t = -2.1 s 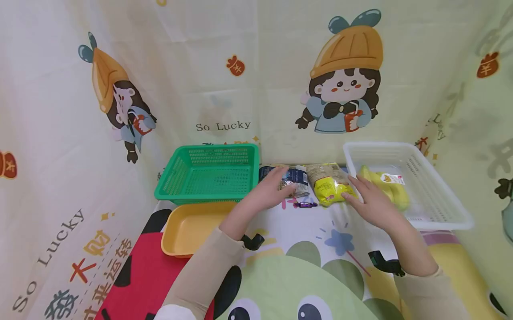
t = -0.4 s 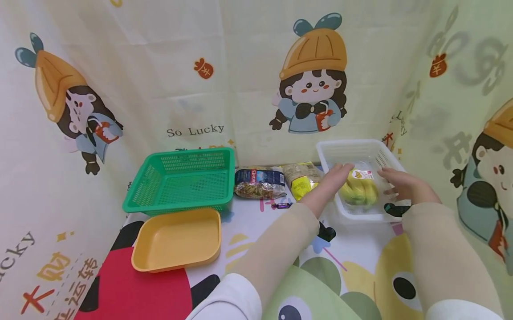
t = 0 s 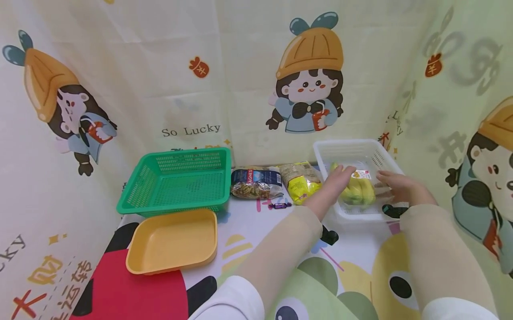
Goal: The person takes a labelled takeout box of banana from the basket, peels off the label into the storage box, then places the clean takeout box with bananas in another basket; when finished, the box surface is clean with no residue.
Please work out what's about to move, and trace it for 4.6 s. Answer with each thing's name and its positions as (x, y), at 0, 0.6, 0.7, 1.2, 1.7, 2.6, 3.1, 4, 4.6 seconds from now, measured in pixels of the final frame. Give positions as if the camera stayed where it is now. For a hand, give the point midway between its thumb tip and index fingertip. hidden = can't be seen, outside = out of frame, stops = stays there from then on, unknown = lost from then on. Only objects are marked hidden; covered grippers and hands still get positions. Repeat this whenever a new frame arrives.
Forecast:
clear plastic box of bananas: (360, 186) (362, 178) (362, 174) (358, 167) (356, 165) (337, 163) (326, 166) (296, 179) (282, 190)
white banana label sticker: (362, 174) (366, 164) (367, 161) (363, 155) (361, 153) (341, 150) (329, 153) (297, 168) (282, 180)
left hand: (352, 165) (345, 163) (343, 162) (340, 160) (343, 159) (322, 159) (305, 159) (274, 176) (256, 188)
right hand: (380, 173) (386, 165) (386, 161) (383, 154) (384, 152) (365, 151) (352, 151) (322, 164) (308, 176)

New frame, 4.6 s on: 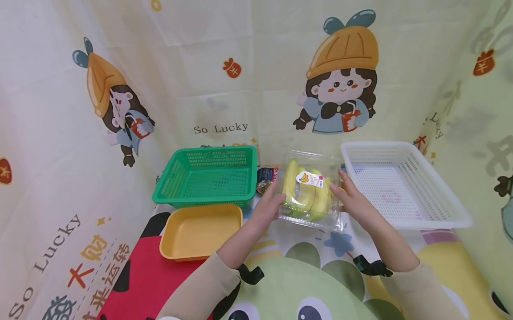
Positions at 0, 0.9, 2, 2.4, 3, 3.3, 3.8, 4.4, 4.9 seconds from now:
clear plastic box of bananas: (309, 189) (296, 200) (297, 207) (298, 208) (299, 200) (299, 198) (297, 198) (293, 200) (296, 204)
white banana label sticker: (309, 180) (295, 187) (297, 194) (299, 195) (302, 190) (301, 190) (299, 191) (293, 193) (296, 199)
left hand: (282, 186) (268, 195) (268, 199) (264, 193) (250, 188) (254, 186) stops
right hand: (337, 176) (331, 167) (311, 169) (317, 172) (336, 178) (341, 185) (340, 192) (338, 188) (334, 184)

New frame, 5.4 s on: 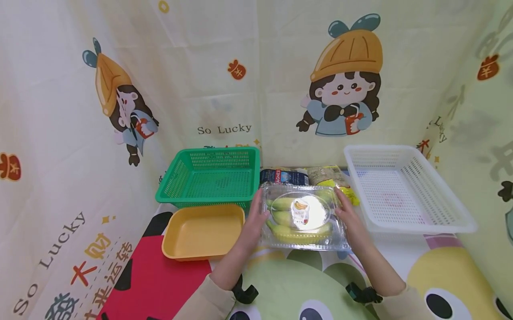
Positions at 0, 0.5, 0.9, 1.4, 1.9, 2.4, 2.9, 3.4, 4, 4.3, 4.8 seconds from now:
clear plastic box of bananas: (301, 218) (301, 226) stops
left hand: (264, 200) (266, 208) (265, 210) stops
right hand: (337, 199) (332, 205) (330, 206) (329, 207) (329, 209) (330, 208) (330, 208) (322, 206) (303, 234) stops

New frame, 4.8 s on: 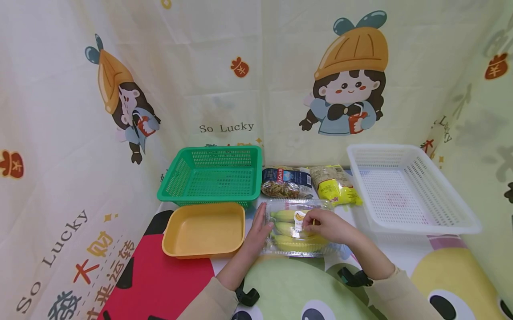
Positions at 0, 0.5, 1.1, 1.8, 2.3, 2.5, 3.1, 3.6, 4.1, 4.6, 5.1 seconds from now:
white banana label sticker: (300, 220) (300, 219) (300, 218) (301, 214) (303, 215) (306, 214) (307, 214) (309, 213) (307, 210) (307, 209) (304, 205)
left hand: (267, 214) (267, 214) (267, 214) (267, 214) (267, 214) (267, 214) (267, 213) (267, 218) (174, 209) (169, 214) (172, 211)
right hand: (307, 231) (306, 226) (303, 223) (304, 216) (306, 212) (307, 212) (308, 214) (307, 211) (305, 210) (306, 209) (304, 205)

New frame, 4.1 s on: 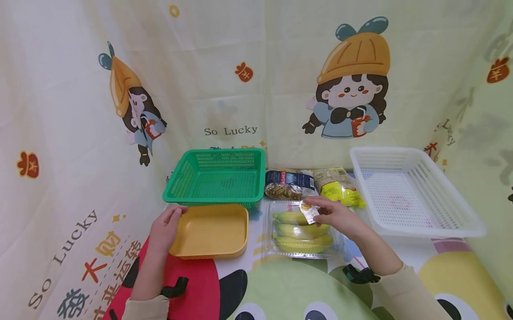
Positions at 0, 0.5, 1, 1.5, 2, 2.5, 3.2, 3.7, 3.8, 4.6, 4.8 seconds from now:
white banana label sticker: (309, 212) (309, 210) (307, 207) (295, 199) (271, 194) (244, 198) (210, 217) (203, 224) (202, 224) (204, 229) (205, 229)
right hand: (308, 212) (309, 211) (306, 206) (295, 197) (271, 193) (243, 198) (207, 220) (200, 226) (199, 228) (203, 232) (204, 232)

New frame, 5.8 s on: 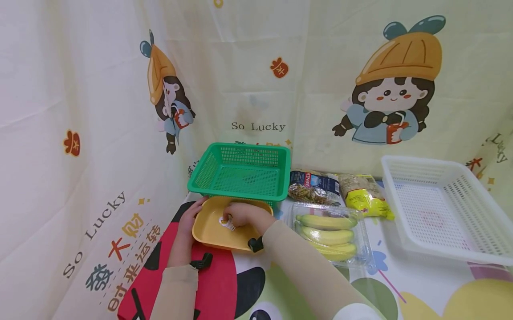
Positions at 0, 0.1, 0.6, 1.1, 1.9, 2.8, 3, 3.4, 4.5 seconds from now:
left hand: (202, 203) (202, 202) (202, 202) (197, 200) (261, 207) (292, 213) stops
right hand: (227, 226) (227, 225) (229, 223) (235, 213) (326, 207) (361, 210) (361, 213) stops

